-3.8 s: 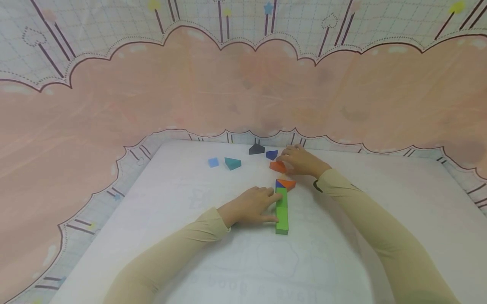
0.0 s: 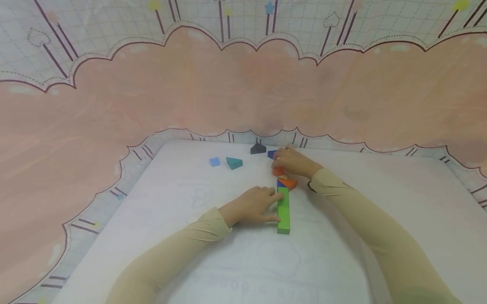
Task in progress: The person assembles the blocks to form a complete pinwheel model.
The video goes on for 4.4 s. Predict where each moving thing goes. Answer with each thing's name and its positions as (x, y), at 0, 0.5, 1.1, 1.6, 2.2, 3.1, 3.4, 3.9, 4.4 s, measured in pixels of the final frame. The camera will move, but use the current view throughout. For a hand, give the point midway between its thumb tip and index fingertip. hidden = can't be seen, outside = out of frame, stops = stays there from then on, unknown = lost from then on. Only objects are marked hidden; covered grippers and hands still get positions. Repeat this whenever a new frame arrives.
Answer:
right hand: (271, 170) (279, 170) (284, 176) (286, 172) (284, 177) (282, 173) (281, 174) (279, 175) (276, 174)

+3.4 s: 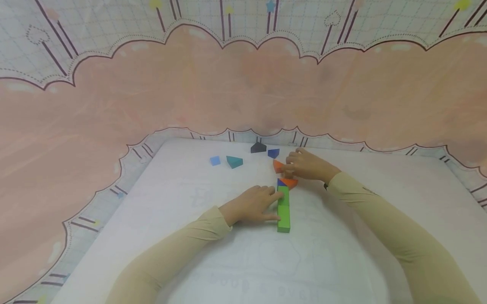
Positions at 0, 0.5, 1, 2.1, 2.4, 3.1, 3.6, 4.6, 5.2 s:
orange trapezoid block: (279, 166) (279, 166) (276, 165) (280, 167) (280, 168) (280, 167) (287, 172) (274, 172) (277, 172)
right hand: (281, 174) (279, 174) (276, 173) (274, 167) (272, 167) (278, 168) (283, 174) (269, 169) (270, 170)

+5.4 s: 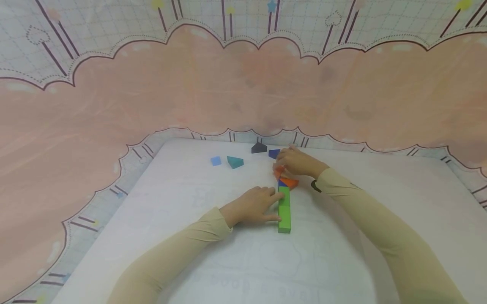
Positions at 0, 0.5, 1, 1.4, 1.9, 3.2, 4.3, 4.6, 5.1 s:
right hand: (273, 170) (275, 172) (277, 171) (275, 171) (283, 174) (284, 178) stops

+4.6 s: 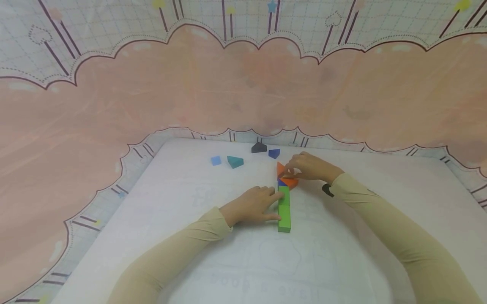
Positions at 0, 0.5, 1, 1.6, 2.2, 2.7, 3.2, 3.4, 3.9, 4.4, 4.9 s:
right hand: (282, 178) (283, 177) (283, 178) (295, 175) (287, 175) (286, 174) (279, 172) (275, 173) (278, 176) (278, 176) (279, 172)

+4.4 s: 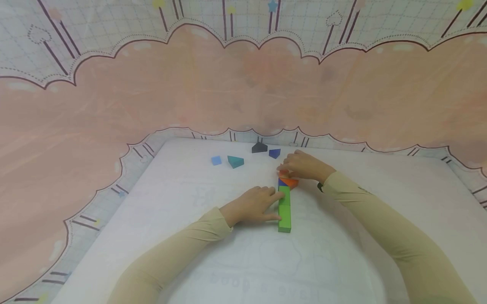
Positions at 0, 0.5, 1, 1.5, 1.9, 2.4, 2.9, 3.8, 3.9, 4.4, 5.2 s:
left hand: (278, 207) (278, 207) (278, 207) (278, 206) (278, 206) (278, 206) (269, 200) (228, 163) (224, 160) (217, 157) (213, 157)
right hand: (278, 176) (280, 172) (278, 174) (278, 174) (277, 174) (278, 174) (284, 175) (280, 220) stops

